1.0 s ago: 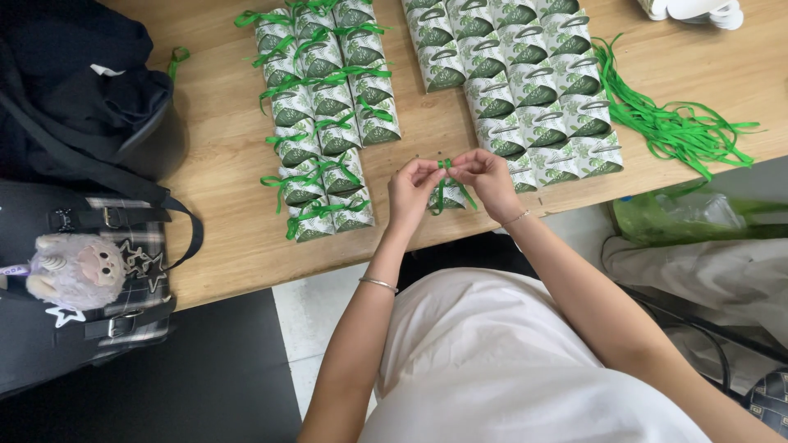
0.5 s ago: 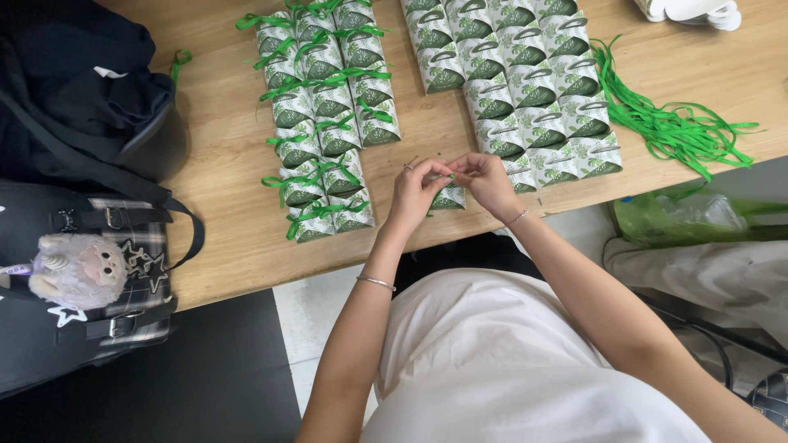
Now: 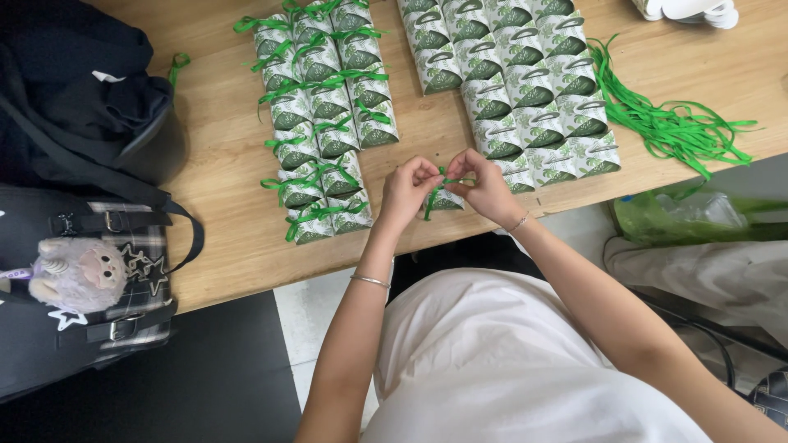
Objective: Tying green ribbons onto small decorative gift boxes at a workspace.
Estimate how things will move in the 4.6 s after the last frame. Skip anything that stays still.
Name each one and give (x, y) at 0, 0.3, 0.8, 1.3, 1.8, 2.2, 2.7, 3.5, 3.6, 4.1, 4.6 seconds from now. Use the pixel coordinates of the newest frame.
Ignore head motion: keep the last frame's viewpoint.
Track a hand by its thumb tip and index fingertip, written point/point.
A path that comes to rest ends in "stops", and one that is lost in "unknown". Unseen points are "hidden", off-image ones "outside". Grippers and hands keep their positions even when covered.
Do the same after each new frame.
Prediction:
small green and white gift box: (445, 198) (444, 198) (443, 196) (444, 185) (448, 181) (445, 177) (392, 154) (389, 164) (389, 165) stops
green ribbon: (442, 180) (444, 184) (445, 179) (446, 178) (448, 175) (446, 176) (400, 154) (392, 162) (391, 163) (387, 169) (387, 169)
small green and white gift box: (438, 70) (438, 70) (438, 70) (438, 70) (438, 70) (438, 70) (438, 70) (460, 73) (455, 106) (467, 159) (487, 148)
left hand: (441, 179)/(436, 174) (440, 185)/(440, 178) (440, 176)/(443, 178) (428, 172)/(422, 165) (424, 173)/(418, 169) (434, 179)/(437, 172) (392, 156)/(394, 131) (451, 81)/(449, 76) (442, 105)/(440, 102) (459, 166)/(453, 144) (536, 194)/(535, 185)
right hand: (445, 188)/(451, 174) (448, 186)/(452, 174) (449, 182)/(458, 179) (471, 177)/(478, 175) (475, 175)/(487, 172) (498, 200)/(505, 194) (507, 205)/(507, 197) (573, 217)/(572, 210) (591, 207)/(591, 202) (660, 120)/(663, 116) (652, 100)/(655, 104)

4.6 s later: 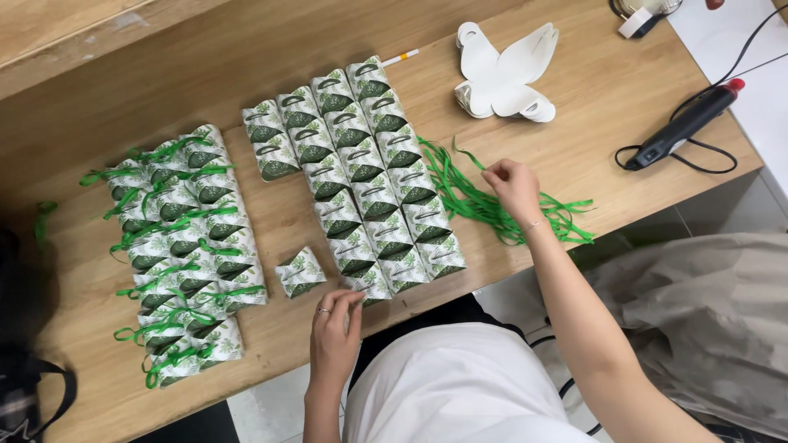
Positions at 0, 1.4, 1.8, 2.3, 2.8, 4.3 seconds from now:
small green and white gift box: (300, 273) (300, 273) (288, 281) (303, 285) (301, 286) (255, 304)
green ribbon: (488, 172) (402, 287) (365, 308) (367, 297) (353, 305) (288, 286)
left hand: (358, 307)/(359, 296) (399, 316)/(411, 307) (288, 288)/(282, 275) (301, 297)/(300, 284) (301, 290)/(295, 285) (224, 283)/(225, 285)
right hand: (485, 178)/(491, 179) (402, 270)/(399, 252) (341, 289)/(348, 284) (320, 284)/(320, 282) (318, 283)/(317, 286) (337, 270)/(330, 265)

